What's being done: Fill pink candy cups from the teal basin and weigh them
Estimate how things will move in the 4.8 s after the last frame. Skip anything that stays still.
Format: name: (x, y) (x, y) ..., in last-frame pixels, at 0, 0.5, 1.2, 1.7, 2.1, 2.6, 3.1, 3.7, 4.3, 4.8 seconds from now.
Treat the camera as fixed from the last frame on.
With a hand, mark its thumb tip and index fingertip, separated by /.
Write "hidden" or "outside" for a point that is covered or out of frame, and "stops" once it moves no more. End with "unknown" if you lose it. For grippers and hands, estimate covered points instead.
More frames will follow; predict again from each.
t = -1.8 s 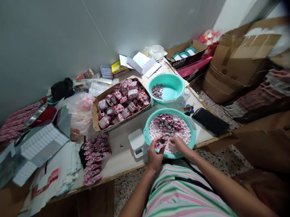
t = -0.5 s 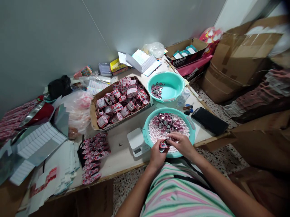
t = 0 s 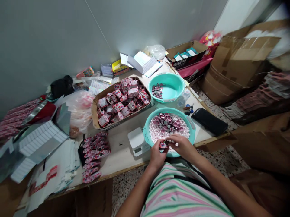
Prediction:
pink printed candy cup: (164, 145) (163, 147) (166, 149) (131, 141) (131, 139) (135, 138) stops
left hand: (168, 148)/(166, 140) (168, 150)/(166, 142) (172, 152)/(169, 144) (136, 142)/(129, 140) (134, 140)/(130, 138) (132, 151)/(125, 147) (124, 162)/(123, 157) (122, 165)/(123, 159) (135, 144)/(129, 135) (134, 143)/(126, 137)
right hand: (170, 143)/(165, 142) (170, 147)/(166, 148) (172, 148)/(168, 147) (175, 142)/(173, 142) (174, 146)/(173, 146) (177, 152)/(176, 152) (161, 170)/(161, 170) (155, 177)/(155, 175) (155, 162)/(156, 162) (172, 146)/(172, 146)

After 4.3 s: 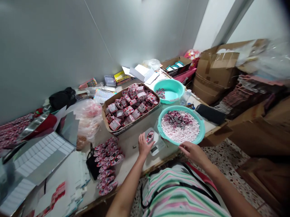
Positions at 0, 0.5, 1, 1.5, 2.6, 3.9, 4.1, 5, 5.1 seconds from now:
left hand: (153, 141)/(145, 132) (152, 140)/(143, 135) (144, 153)/(139, 153) (140, 146)/(135, 145) stops
right hand: (181, 147)/(180, 149) (190, 134)/(189, 135) (179, 137)/(180, 138) (176, 134)/(183, 138) (150, 122)/(149, 125) (148, 125)/(148, 132) (148, 124)/(148, 132) (153, 123)/(153, 129) (154, 124)/(155, 130)

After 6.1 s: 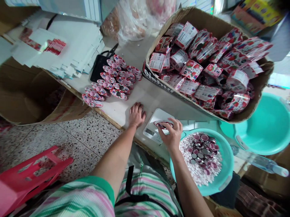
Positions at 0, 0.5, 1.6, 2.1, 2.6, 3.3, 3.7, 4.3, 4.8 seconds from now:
right hand: (160, 126)/(161, 124) (162, 125)/(161, 124) (182, 149)/(185, 145) (176, 149)/(178, 145) (175, 151)/(175, 150) (171, 130)/(170, 127) (169, 131)/(171, 126) unknown

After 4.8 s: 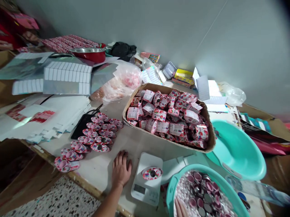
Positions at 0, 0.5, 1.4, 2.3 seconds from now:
pink printed candy cup: (152, 173) (152, 173) (152, 173) (149, 178)
left hand: (129, 161)/(128, 153) (129, 161)/(128, 153) (130, 163)/(129, 154) (144, 186)/(148, 176)

